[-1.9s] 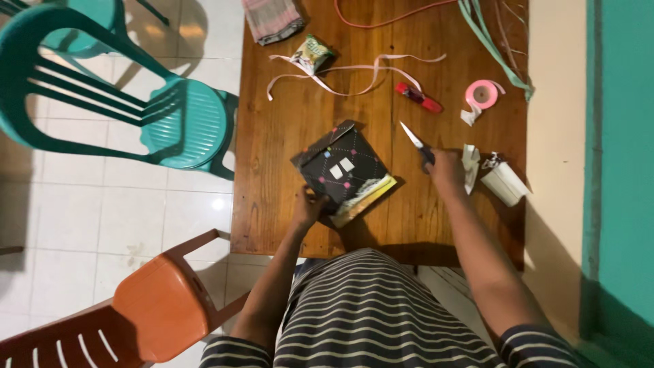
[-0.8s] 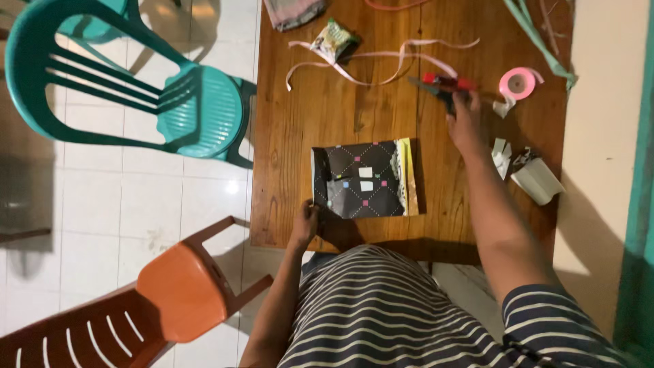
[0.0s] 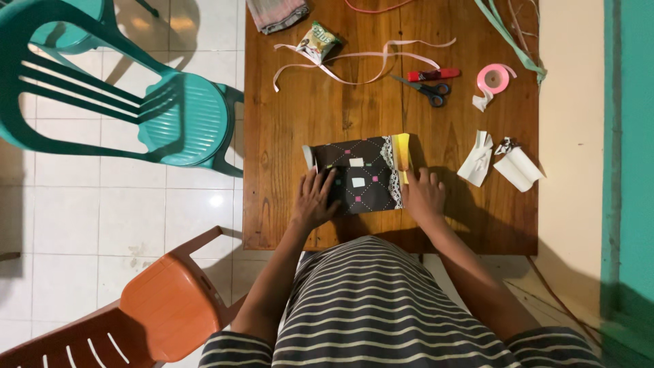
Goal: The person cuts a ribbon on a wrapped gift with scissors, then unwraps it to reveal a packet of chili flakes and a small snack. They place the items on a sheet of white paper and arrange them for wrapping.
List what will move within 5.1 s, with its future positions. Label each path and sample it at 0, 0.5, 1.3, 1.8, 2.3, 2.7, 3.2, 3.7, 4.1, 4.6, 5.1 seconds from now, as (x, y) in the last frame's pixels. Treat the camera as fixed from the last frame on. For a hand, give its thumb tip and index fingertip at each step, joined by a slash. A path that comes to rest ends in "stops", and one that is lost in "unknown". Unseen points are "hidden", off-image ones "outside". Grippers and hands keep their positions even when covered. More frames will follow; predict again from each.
black patterned wrapping paper with white back: (358, 174) (359, 157) (374, 191) (369, 195) (371, 167) (381, 169) (367, 174) (367, 174) (367, 174) (371, 173) (363, 173)
orange Extra Hot chili packet: hidden hidden (366, 157) (361, 165) (346, 164) (349, 173) (407, 175) (386, 49) stops
left hand: (339, 202)/(331, 169) (337, 159)/(323, 131) (335, 206)/(334, 190) (335, 155)/(336, 135) (326, 206)/(313, 182) (312, 167)/(307, 144) (311, 192)/(305, 169) (311, 192)/(307, 169) (308, 202)/(305, 180) (340, 168)/(330, 134) (323, 171)/(295, 135)
right hand: (405, 187)/(409, 169) (401, 154)/(400, 134) (415, 240)/(413, 234) (370, 220)/(399, 202) (400, 143)/(409, 124) (353, 173)/(376, 145) (408, 165)/(426, 141) (396, 54)/(404, 45) (416, 150)/(418, 138) (367, 154)/(372, 130) (406, 150)/(419, 130)

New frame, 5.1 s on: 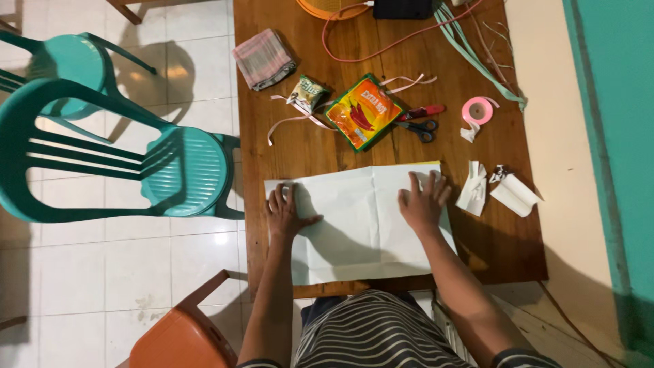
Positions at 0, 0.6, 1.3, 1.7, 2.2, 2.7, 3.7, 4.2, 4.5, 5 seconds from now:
red glue stick: (423, 111) (423, 111) (423, 111) (422, 119) (418, 131) (345, 213) (329, 208) stops
green and white Pilus snack packet: (308, 94) (308, 94) (308, 94) (308, 94) (308, 94) (308, 94) (308, 94) (299, 71) (315, 79) (350, 199)
left hand: (321, 220)/(291, 186) (312, 201)/(288, 172) (303, 207)/(293, 185) (322, 231)/(301, 206) (334, 265)/(308, 225) (335, 255)/(310, 213) (335, 255)/(312, 214) (334, 251)/(310, 209) (333, 252)/(312, 210) (323, 252)/(307, 207)
right hand: (400, 193)/(411, 173) (394, 186)/(407, 162) (401, 184)/(411, 167) (434, 126)/(431, 112) (429, 143)/(425, 137) (360, 213)/(347, 204) (342, 167)/(341, 161) (310, 90)/(301, 79) (337, 97)/(337, 75) (359, 218)/(351, 202)

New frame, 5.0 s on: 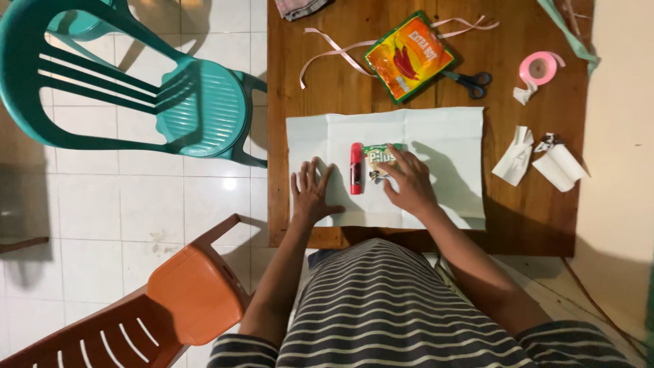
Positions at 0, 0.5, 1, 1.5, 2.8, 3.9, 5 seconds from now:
green and white Pilus snack packet: (383, 162) (379, 162) (358, 163) stops
pink ribbon roll: (538, 68) (538, 68) (538, 68) (538, 68) (531, 60) (297, 192) (272, 180)
left hand: (342, 213)/(329, 166) (348, 216)/(332, 163) (330, 223)/(310, 176) (369, 178)/(368, 155) (501, 85)/(533, 43) (302, 203)/(298, 171) (296, 198)/(290, 169)
right hand: (386, 181)/(380, 164) (362, 173)/(368, 146) (429, 195)/(444, 171) (444, 203)/(453, 184) (491, 237)/(487, 229) (414, 229)/(423, 199) (428, 229)/(440, 205)

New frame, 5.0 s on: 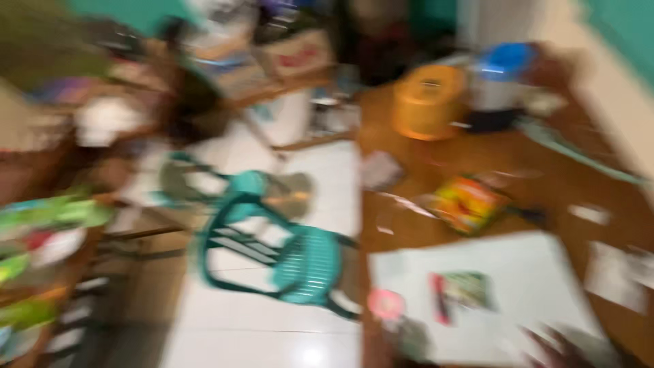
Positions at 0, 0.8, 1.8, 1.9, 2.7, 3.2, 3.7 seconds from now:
black-handled scissors: (528, 215) (528, 215) (479, 212) (488, 209) (504, 314) (504, 331) (505, 329)
left hand: (354, 320)/(347, 291) (404, 330)/(402, 304) (390, 342)/(351, 319) (388, 344)/(349, 320) (456, 332)/(464, 327) (485, 308)/(487, 284) (484, 244)/(471, 221)
right hand: (490, 342)/(493, 315) (465, 335)/(467, 322) (482, 218)/(487, 216) (491, 220)/(498, 216) (494, 333)/(509, 326) (493, 343)/(497, 310) (498, 346)/(502, 310)

